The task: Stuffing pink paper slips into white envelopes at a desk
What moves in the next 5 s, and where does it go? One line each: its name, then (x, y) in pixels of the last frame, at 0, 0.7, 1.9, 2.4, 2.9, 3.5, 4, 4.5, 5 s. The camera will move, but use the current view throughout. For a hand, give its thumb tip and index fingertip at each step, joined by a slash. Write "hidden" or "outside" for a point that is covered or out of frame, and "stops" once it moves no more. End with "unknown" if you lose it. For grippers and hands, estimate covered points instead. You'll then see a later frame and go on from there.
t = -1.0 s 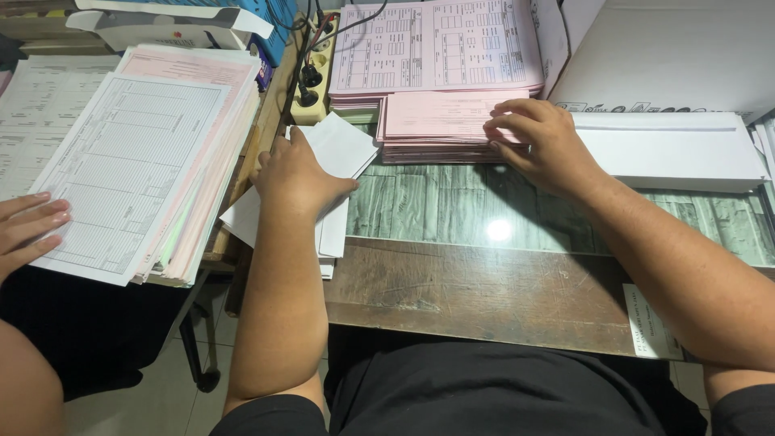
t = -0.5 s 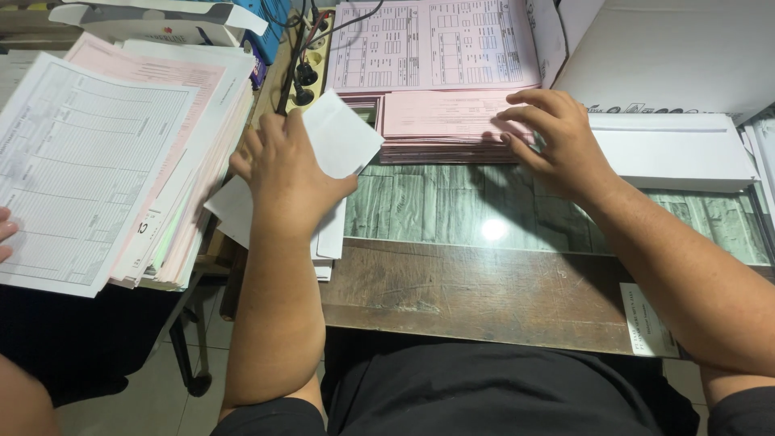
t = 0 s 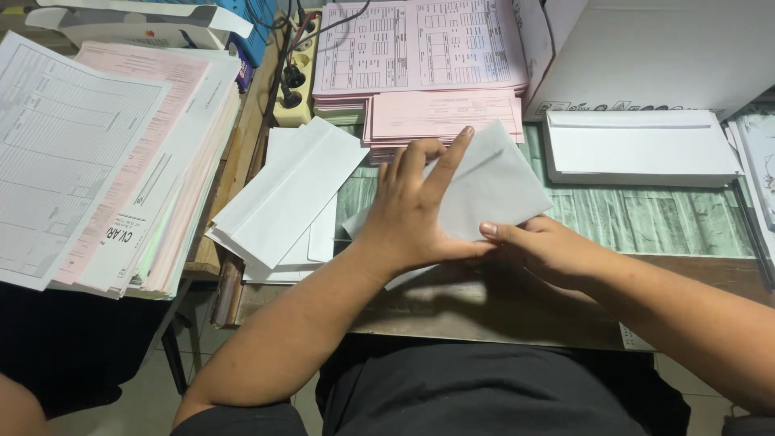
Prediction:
white envelope: (455, 201) (483, 196) (482, 195) (473, 199) (553, 154) (665, 123) (628, 134) stops
folded pink paper slip: hidden hidden hidden (432, 174) (422, 155) (419, 155) (423, 158) (428, 160) (429, 163)
left hand: (484, 249)/(466, 130) (427, 162)/(443, 126) (448, 194)/(460, 184) (437, 186)/(421, 175) (402, 145)/(386, 123) (405, 148)/(388, 112) (410, 152)/(397, 115) (417, 155)/(402, 115) (419, 157)/(404, 118)
right hand: (480, 222)/(472, 220) (516, 194)/(504, 182) (518, 179)/(504, 157) (515, 180)/(513, 163) (610, 132)/(615, 111) (710, 113)/(726, 93) (682, 157)/(693, 138) (673, 162)/(662, 144) (670, 148)/(658, 127)

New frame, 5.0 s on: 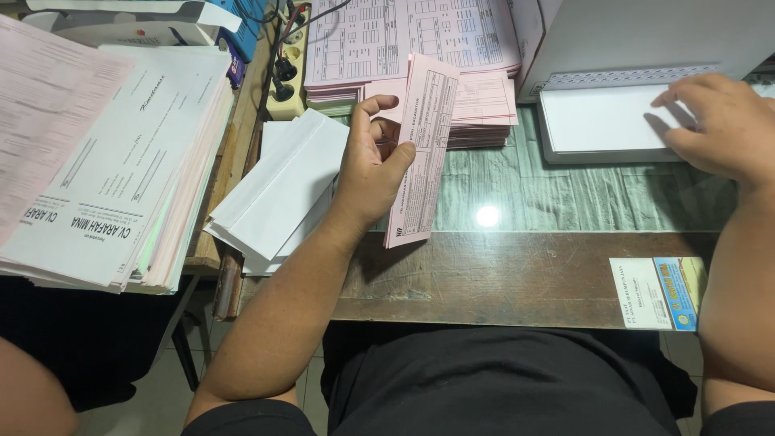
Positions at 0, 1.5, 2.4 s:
folded pink paper slip: (421, 150) (445, 211) (433, 109)
left hand: (411, 144)/(395, 106) (446, 177)/(446, 149) (448, 211)/(454, 207)
right hand: (669, 125)/(657, 104) (496, 195)/(481, 187) (467, 132)/(449, 110)

